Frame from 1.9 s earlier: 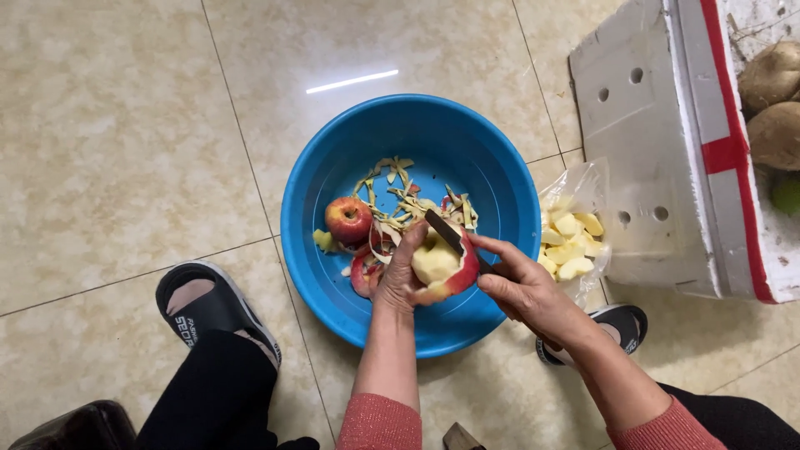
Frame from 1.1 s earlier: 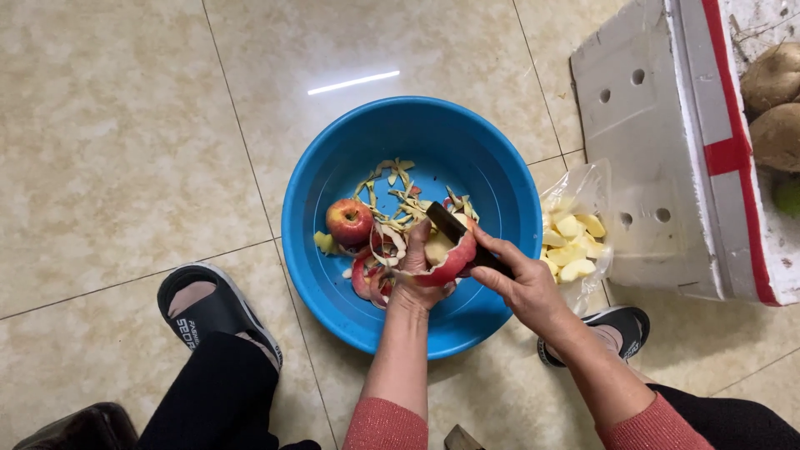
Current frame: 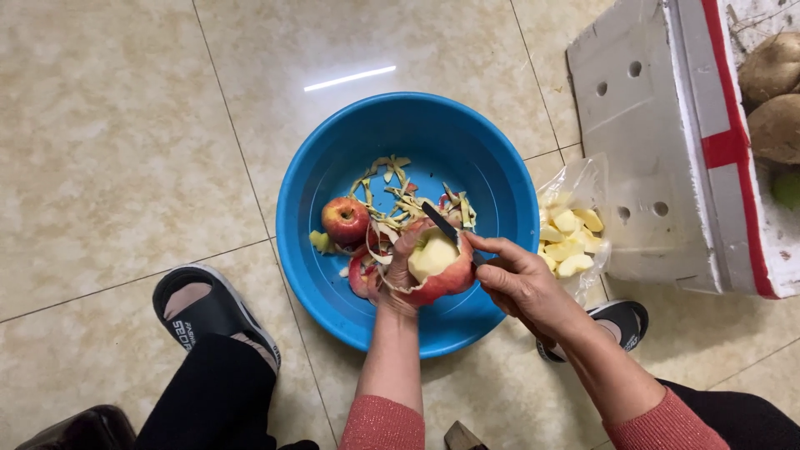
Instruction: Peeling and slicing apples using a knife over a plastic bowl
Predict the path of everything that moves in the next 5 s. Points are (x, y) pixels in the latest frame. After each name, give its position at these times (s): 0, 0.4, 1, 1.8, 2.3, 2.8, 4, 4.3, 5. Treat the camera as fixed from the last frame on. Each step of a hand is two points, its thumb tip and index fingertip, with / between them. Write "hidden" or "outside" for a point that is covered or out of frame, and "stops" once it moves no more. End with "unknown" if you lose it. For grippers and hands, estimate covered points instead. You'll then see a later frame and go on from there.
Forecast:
partly peeled apple: (438, 259) (446, 241) (443, 250) (446, 244) (440, 234) (446, 239) (445, 231) (438, 235) (432, 239)
dark-bladed knife with wooden handle: (479, 264) (481, 255) (482, 255) (486, 251) (480, 260) (483, 252) (480, 256) (477, 246) (500, 279)
left hand: (403, 226)/(436, 221) (426, 219)/(441, 223) (424, 232)/(439, 218) (415, 222)/(438, 211) (425, 224)/(432, 204) (420, 233)/(426, 205) (428, 236)/(435, 211) (419, 232)/(423, 212) (403, 239)/(409, 216)
right hand: (481, 269)/(470, 237) (468, 271)/(472, 226) (482, 262)/(473, 226) (479, 272)/(477, 227) (467, 278)/(473, 221) (477, 268)/(475, 214) (471, 277)/(478, 223) (472, 254)/(467, 221) (490, 251)/(483, 222)

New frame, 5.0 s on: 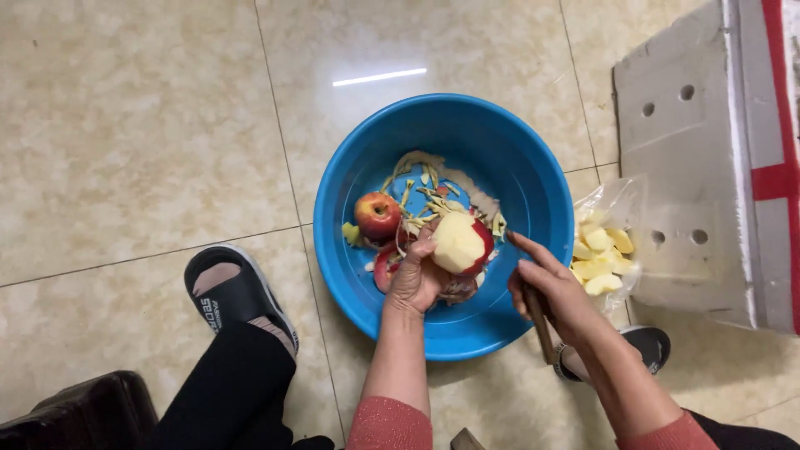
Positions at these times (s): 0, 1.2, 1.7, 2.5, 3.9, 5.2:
dark-bladed knife with wooden handle: (528, 290) (504, 269) (494, 268) (499, 257) (498, 254) (511, 260)
left hand: (434, 241)/(440, 218) (434, 259)/(443, 212) (432, 241)/(440, 208) (437, 243)/(438, 205) (456, 257)/(443, 201) (464, 247)/(467, 200)
right hand: (521, 261)/(514, 232) (499, 272)/(491, 225) (482, 283)/(487, 231) (481, 267)/(484, 228) (484, 271)/(491, 228) (500, 277)/(506, 225)

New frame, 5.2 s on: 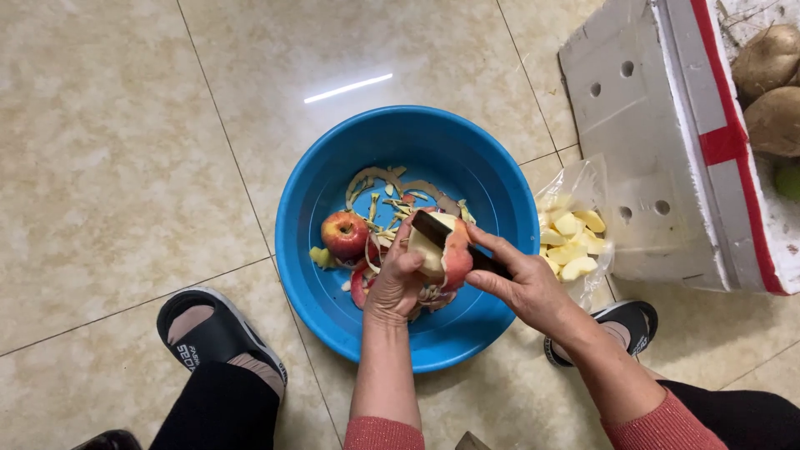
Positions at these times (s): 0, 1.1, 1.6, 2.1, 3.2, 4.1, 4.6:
left hand: (426, 255)/(428, 205) (430, 255)/(429, 208) (429, 268)/(425, 206) (419, 249)/(434, 208) (420, 272)/(412, 208) (426, 257)/(418, 205) (428, 245)/(434, 200)

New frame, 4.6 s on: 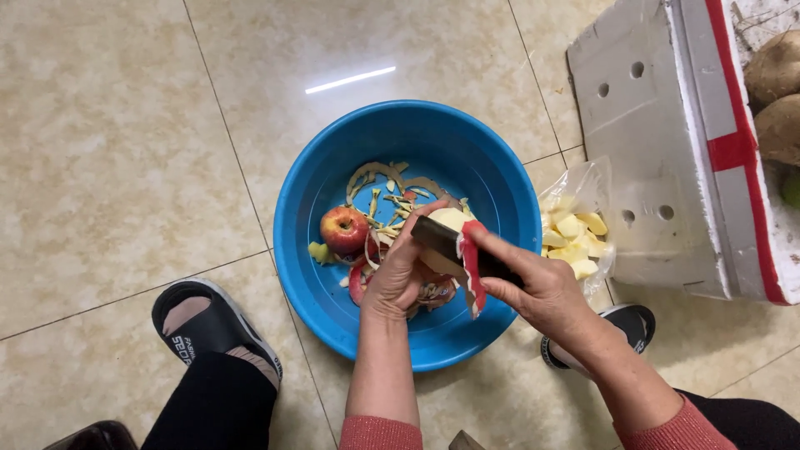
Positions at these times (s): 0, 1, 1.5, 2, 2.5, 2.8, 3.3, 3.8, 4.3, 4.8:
partly peeled apple: (445, 240) (432, 240) (424, 241) (423, 235) (410, 224) (415, 222) (421, 231) (427, 238) (427, 229) (434, 228)
dark-bladed knife with wooden handle: (482, 261) (478, 255) (480, 278) (499, 271) (471, 254) (468, 261) (459, 246) (501, 265) (484, 267) (462, 265)
left hand: (433, 241)/(439, 196) (422, 258)/(414, 207) (412, 258)/(403, 219) (388, 229)/(395, 205) (370, 207)/(399, 208) (374, 201)/(402, 209) (387, 203)/(409, 208) (391, 209)/(422, 214) (384, 206)/(419, 211) (399, 206)/(420, 209)
right hand: (479, 287)/(481, 227) (483, 263)/(470, 224) (476, 263)/(465, 230) (487, 242)/(486, 216) (464, 280)/(466, 214) (459, 282)/(459, 220) (440, 261)/(444, 198) (481, 233)/(493, 183) (491, 252)/(476, 206) (463, 258)/(461, 208)

